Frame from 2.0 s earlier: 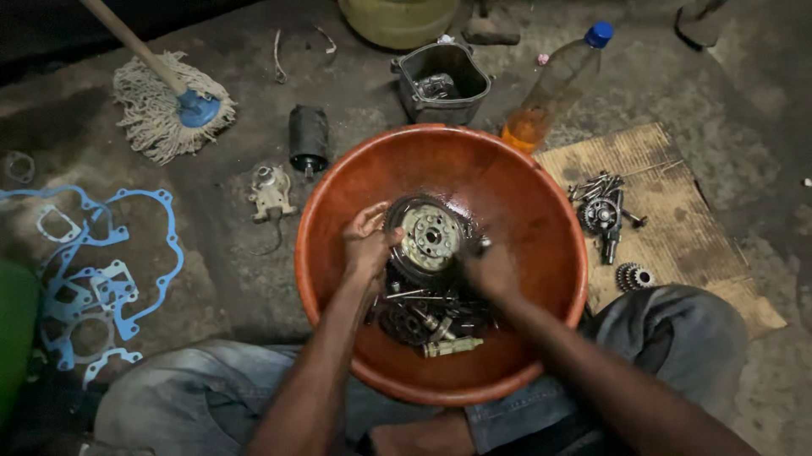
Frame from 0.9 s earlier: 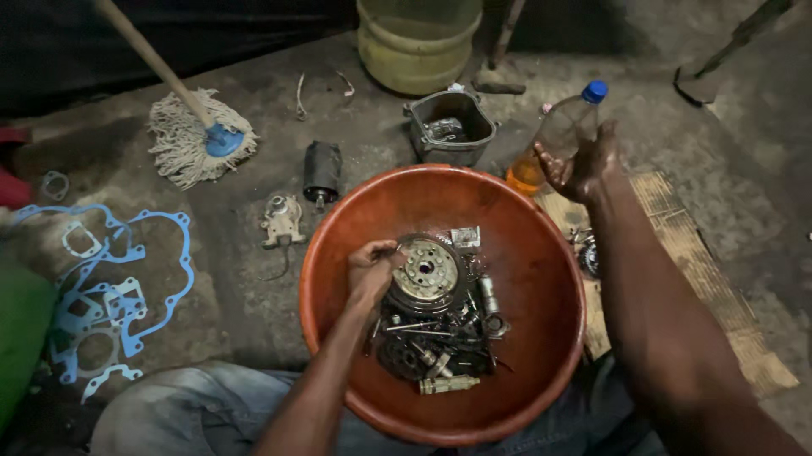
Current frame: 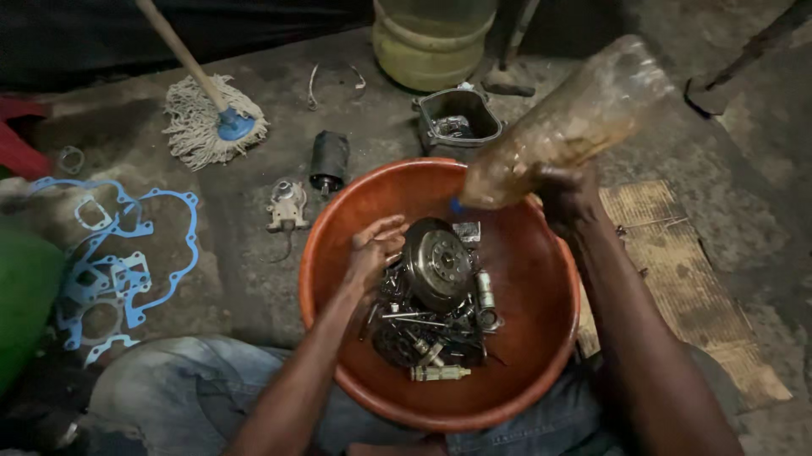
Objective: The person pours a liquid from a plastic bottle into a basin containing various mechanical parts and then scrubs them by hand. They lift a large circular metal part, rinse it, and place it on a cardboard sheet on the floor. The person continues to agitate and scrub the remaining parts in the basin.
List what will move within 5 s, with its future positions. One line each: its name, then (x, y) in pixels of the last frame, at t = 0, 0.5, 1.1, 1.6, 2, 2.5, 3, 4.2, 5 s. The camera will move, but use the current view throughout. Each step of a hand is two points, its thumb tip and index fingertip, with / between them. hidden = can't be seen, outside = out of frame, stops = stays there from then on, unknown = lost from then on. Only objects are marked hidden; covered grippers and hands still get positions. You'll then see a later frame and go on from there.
clear plastic bottle with blue cap: (568, 124) (529, 138) (528, 143) (527, 145) (512, 157) (504, 170) (527, 142) (522, 161) (520, 169)
left hand: (400, 242)/(399, 219) (398, 247)/(405, 225) (407, 243)/(407, 224) (364, 208)/(408, 227) (376, 225)/(400, 222) (389, 239)/(397, 242) (399, 247)/(402, 245) (410, 250)/(399, 244) (406, 252)/(400, 241)
right hand: (525, 165)/(534, 138) (506, 168)/(531, 135) (510, 169)/(510, 147) (504, 171)/(512, 147) (481, 190)/(492, 159) (485, 186)/(495, 156) (513, 164)/(526, 142) (523, 173)/(541, 136) (507, 193)/(531, 147)

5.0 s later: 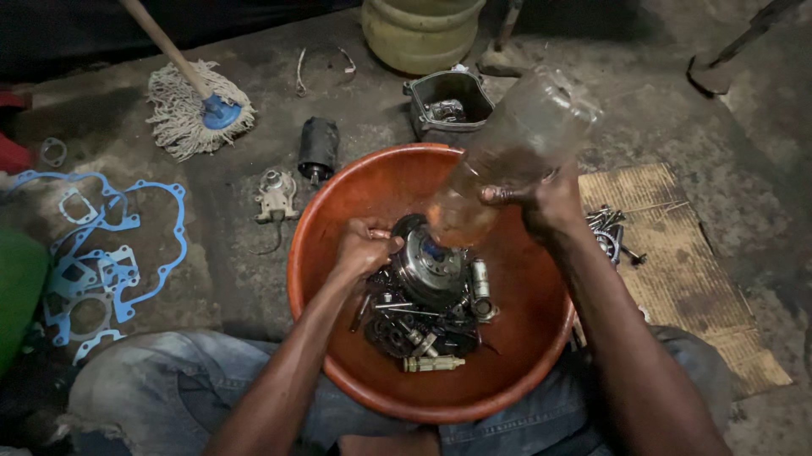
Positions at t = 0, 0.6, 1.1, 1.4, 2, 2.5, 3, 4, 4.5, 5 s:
clear plastic bottle with blue cap: (514, 156) (534, 127) (529, 145) (522, 155) (505, 176) (523, 164) (532, 150) (495, 151) (510, 153) (512, 156)
left hand: (399, 242)/(393, 231) (396, 241)/(394, 229) (388, 238)/(386, 229) (390, 238)/(388, 231) (394, 241)/(388, 236) (393, 236)/(386, 241) (389, 232)/(383, 249) (393, 232)/(382, 247) (402, 253)/(388, 258) (411, 260)/(392, 254)
right hand: (500, 181)/(526, 132) (502, 159)/(524, 130) (516, 168)/(518, 143) (513, 175)/(524, 142) (495, 190)/(503, 159) (535, 174)/(526, 150) (527, 170)/(542, 138) (486, 189)/(488, 152) (491, 184)/(505, 138) (515, 179)/(511, 147)

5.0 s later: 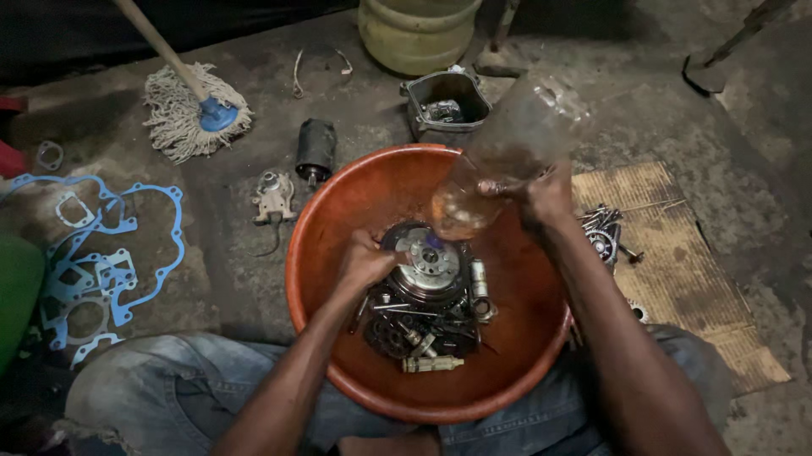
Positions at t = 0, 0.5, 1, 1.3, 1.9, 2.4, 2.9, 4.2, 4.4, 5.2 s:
clear plastic bottle with blue cap: (510, 156) (516, 151) (543, 136) (554, 127) (573, 110) (538, 117) (468, 226) (449, 293) stops
round toothed metal flywheel: (425, 261) (423, 262) (431, 256) (425, 252) (397, 242) (393, 246) (361, 226) (358, 221) (363, 223) (357, 226)
left hand: (410, 260)/(391, 254) (444, 307)/(392, 226) (461, 306)/(420, 222) (447, 299)/(416, 218) (407, 240)/(399, 203) (351, 201)/(411, 206) (297, 193)/(373, 189) (306, 189)/(362, 186) (310, 187)/(361, 178) (304, 191)/(354, 184)
right hand: (513, 179)/(510, 147) (501, 173)/(507, 137) (511, 170)/(525, 136) (521, 160)/(539, 127) (543, 133)/(560, 100) (513, 141)/(524, 116) (477, 201)/(468, 197) (470, 230)/(472, 221) (470, 239)/(466, 206) (480, 217)/(485, 198)

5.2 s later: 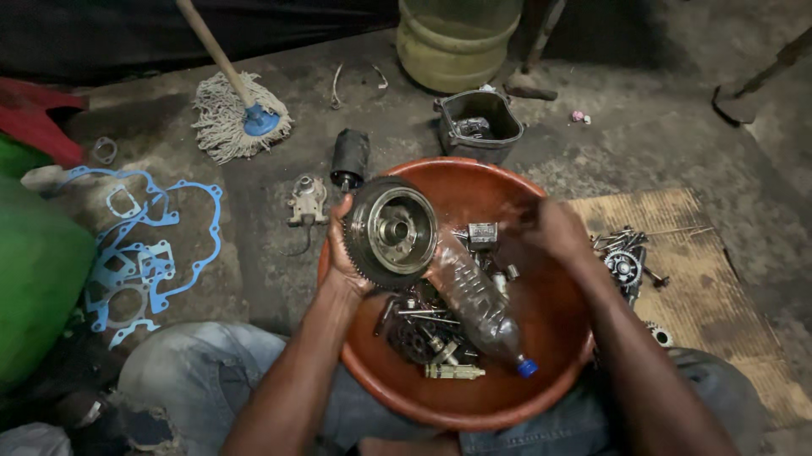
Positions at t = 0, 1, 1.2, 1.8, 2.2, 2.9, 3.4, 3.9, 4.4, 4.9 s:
clear plastic bottle with blue cap: (475, 301) (554, 135) (548, 140) (538, 151) (530, 156) (541, 172) (554, 152) (536, 160) (528, 173) (529, 183)
round toothed metal flywheel: (392, 232) (413, 250) (417, 255) (414, 252) (404, 253) (394, 240) (419, 246) (413, 248) stops
left hand: (346, 196)/(391, 192) (378, 205)/(429, 213) (391, 207)/(436, 220) (382, 205)/(434, 222) (388, 206)/(432, 213) (345, 201)/(387, 204) (373, 207)/(414, 211) (375, 204)/(417, 210) (380, 207)/(416, 216) (375, 207)/(413, 217)
right hand: (509, 231)/(515, 213) (536, 162)/(573, 149) (546, 154)/(553, 140) (544, 162)/(547, 144) (524, 176)/(533, 145) (533, 190)/(548, 158) (558, 162)/(568, 138) (538, 175)/(548, 146) (543, 173)/(537, 155) (526, 211)/(534, 170)

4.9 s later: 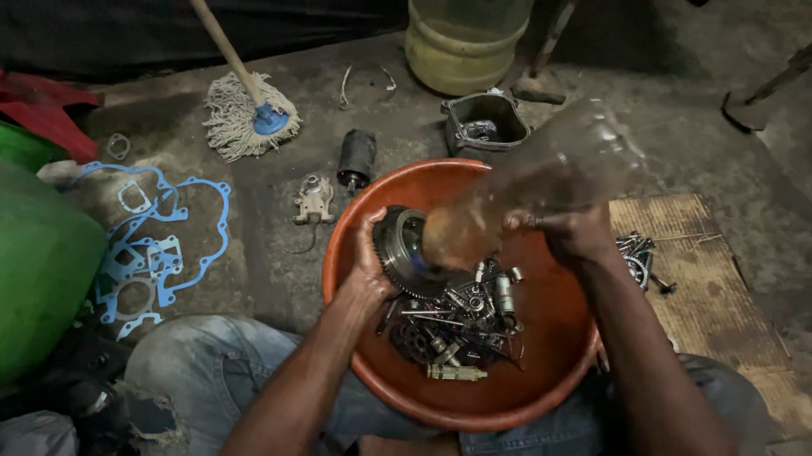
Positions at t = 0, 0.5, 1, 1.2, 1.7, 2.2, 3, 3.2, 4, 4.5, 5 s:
clear plastic bottle with blue cap: (533, 185) (558, 177) (562, 160) (550, 160) (559, 154) (566, 155) (566, 156) (562, 159) (561, 163) (563, 171) (554, 156)
round toothed metal flywheel: (411, 251) (408, 244) (424, 247) (427, 248) (427, 248) (417, 246) (421, 253) (420, 254) (421, 249) (416, 232) (431, 242)
left hand: (378, 208)/(415, 218) (363, 207)/(409, 208) (376, 214)/(425, 214) (378, 215)/(429, 216) (381, 212)/(427, 218) (386, 219)/(417, 222) (395, 217)/(423, 223) (401, 216)/(422, 222) (401, 222)/(420, 224) (379, 220)/(408, 210) (390, 214)/(427, 214)
right hand: (528, 213)/(537, 173) (567, 188)/(564, 164) (555, 176)/(574, 153) (552, 170)/(570, 143) (544, 183)/(572, 155) (553, 177)/(577, 153) (557, 185)/(572, 158) (556, 185)/(575, 154) (571, 182)/(579, 154) (568, 175)/(574, 157) (553, 171)/(570, 150)

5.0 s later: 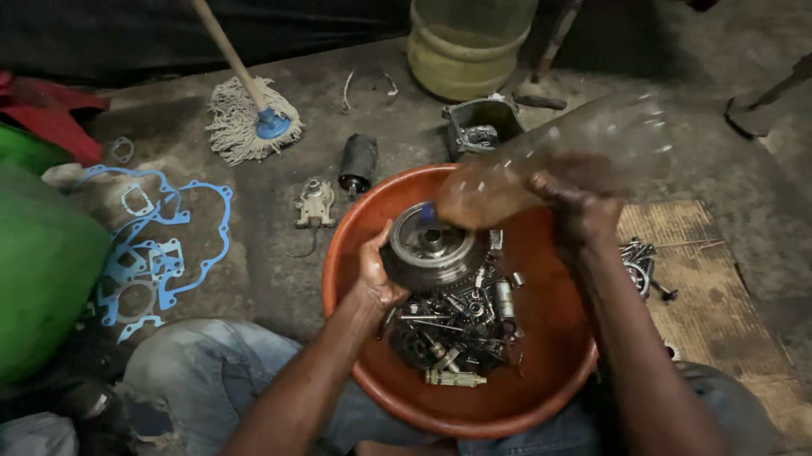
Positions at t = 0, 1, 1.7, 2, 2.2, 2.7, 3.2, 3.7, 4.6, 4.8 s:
clear plastic bottle with blue cap: (554, 161) (543, 174) (553, 167) (564, 166) (553, 171) (569, 161) (563, 163) (591, 160) (469, 325) (474, 331)
round toothed metal flywheel: (431, 246) (424, 239) (431, 246) (435, 247) (430, 248) (439, 237) (431, 244) (429, 222) (406, 226) (423, 244)
left hand: (391, 217)/(428, 218) (400, 216)/(414, 214) (390, 214)/(418, 217) (396, 215)/(423, 217) (399, 217)/(424, 223) (397, 212)/(426, 209) (398, 211)/(425, 214) (419, 213)/(421, 182) (366, 202)/(395, 192) (387, 205)/(413, 204)
right hand: (554, 176)/(571, 155) (564, 203)/(587, 152) (551, 188)/(569, 161) (568, 188)/(577, 158) (550, 184)/(560, 163) (554, 185)/(583, 153) (559, 192)/(573, 162) (582, 168)/(591, 149) (473, 292)/(479, 255) (471, 231)/(480, 213)

